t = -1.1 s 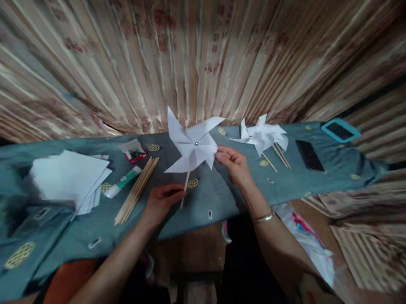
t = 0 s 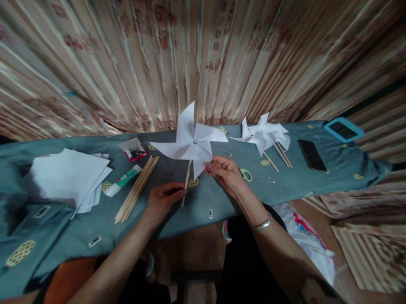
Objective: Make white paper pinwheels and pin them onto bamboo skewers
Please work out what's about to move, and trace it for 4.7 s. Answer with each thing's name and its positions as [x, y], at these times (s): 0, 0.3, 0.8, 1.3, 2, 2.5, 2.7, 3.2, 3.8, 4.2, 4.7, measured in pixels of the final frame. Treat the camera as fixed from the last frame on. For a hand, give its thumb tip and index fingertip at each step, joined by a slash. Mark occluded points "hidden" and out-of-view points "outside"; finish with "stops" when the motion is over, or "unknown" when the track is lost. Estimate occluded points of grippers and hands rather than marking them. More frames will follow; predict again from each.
white paper pinwheel on a skewer: [195, 143] [194, 143] [193, 143] [193, 142] [199, 148] [194, 144] [189, 142] [185, 139] [187, 140] [194, 145] [195, 145]
right hand: [206, 165]/[205, 163] [205, 166]/[202, 166] [203, 167]/[202, 169] [198, 172]/[197, 175] [237, 147]/[234, 143] [222, 153]/[226, 147] [214, 156]/[218, 150] [198, 165]/[202, 156] [187, 171]/[191, 173] [225, 144]/[226, 136] [214, 150]/[217, 143]

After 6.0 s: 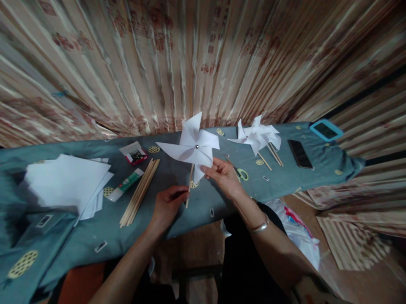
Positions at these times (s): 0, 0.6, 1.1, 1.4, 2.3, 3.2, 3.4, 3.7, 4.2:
white paper pinwheel on a skewer: [197, 148] [198, 148] [199, 147] [201, 148] [199, 150] [196, 154] [201, 155] [200, 153] [211, 145]
left hand: [191, 193]/[190, 190] [191, 194]/[191, 191] [191, 193]/[191, 190] [191, 194]/[191, 191] [194, 198]/[194, 195] [197, 201]/[197, 198] [199, 203]/[200, 201] [201, 203]/[200, 202] [202, 206]/[202, 205]
right hand: [197, 169]/[200, 167] [194, 170]/[199, 177] [206, 164]/[206, 176] [202, 169]/[201, 179] [190, 182]/[194, 188] [197, 185]/[197, 183] [196, 187]/[197, 185] [197, 184]/[196, 186] [219, 176]/[220, 182]

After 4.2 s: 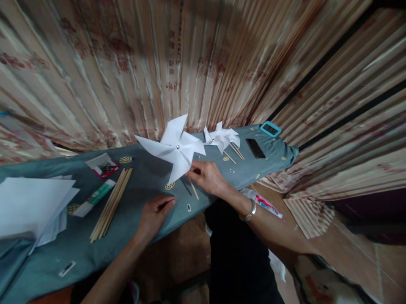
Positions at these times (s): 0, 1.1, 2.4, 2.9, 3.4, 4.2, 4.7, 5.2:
white paper pinwheel on a skewer: [178, 148] [221, 139] [215, 140] stops
square white paper sheet: [32, 207] [32, 207] [32, 207] [32, 207] [32, 207] [14, 208] [152, 181] [173, 193]
left hand: [176, 202]/[178, 202] [175, 199]/[175, 207] [178, 206]/[180, 209] [179, 204]/[184, 216] unknown
right hand: [187, 173]/[189, 177] [227, 153]/[228, 153] [206, 159]/[205, 158] [119, 258]/[112, 260] [44, 233]/[52, 238] [63, 181]/[67, 184] [179, 176]/[184, 169] [196, 210]/[194, 198]

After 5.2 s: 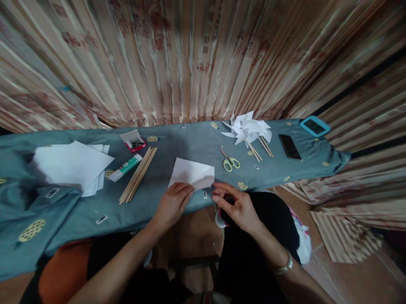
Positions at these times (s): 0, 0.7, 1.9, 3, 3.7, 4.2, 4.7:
square white paper sheet: [192, 176] [187, 171] [180, 175] stops
left hand: [192, 193]/[196, 190] [186, 191]/[190, 177] [194, 209]/[192, 186] [190, 208]/[190, 186] [179, 219]/[180, 196] [171, 226]/[174, 203] [171, 213]/[163, 192]
right hand: [213, 197]/[212, 185] [190, 164]/[189, 164] [189, 165]/[189, 164] [200, 171]/[203, 156] [185, 184]/[188, 165] [219, 163]/[218, 151] [188, 177]/[188, 163]

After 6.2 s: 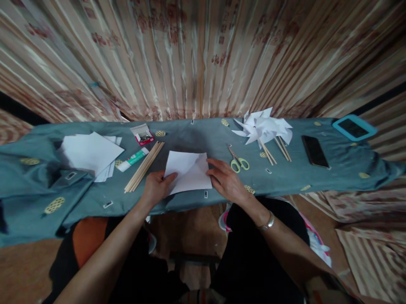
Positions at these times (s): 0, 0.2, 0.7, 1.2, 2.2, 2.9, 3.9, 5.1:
left hand: [177, 174]/[176, 178] [173, 172]/[171, 168] [167, 181]/[168, 163] [181, 188]/[185, 187] [201, 195]/[199, 175] [200, 194]/[198, 175] [204, 198]/[198, 176] [176, 207]/[170, 182]
right hand: [210, 177]/[204, 177] [206, 183]/[198, 178] [197, 191]/[191, 186] [205, 188]/[200, 187] [204, 170]/[205, 172] [203, 168]/[205, 171] [200, 175]/[204, 168] [221, 178]/[220, 166]

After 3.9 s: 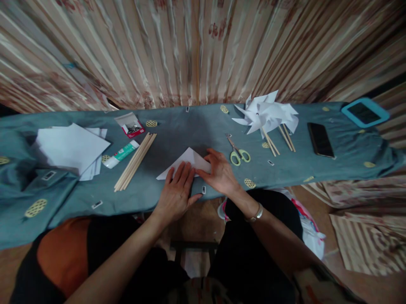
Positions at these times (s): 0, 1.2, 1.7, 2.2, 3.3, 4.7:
square white paper sheet: [188, 162] [190, 166] [191, 163] [187, 166] [181, 157] [182, 150]
green-handled scissors: [237, 153] [237, 153] [237, 153] [237, 153] [237, 153] [201, 174]
left hand: [201, 193]/[194, 170] [172, 205]/[164, 179] [164, 196]/[159, 173] [166, 185]/[162, 167] [170, 166]/[169, 164] [167, 155]/[168, 146]
right hand: [197, 170]/[201, 162] [220, 172]/[218, 159] [214, 167]/[213, 158] [202, 168]/[202, 160] [207, 162]/[201, 161] [202, 178]/[202, 174]

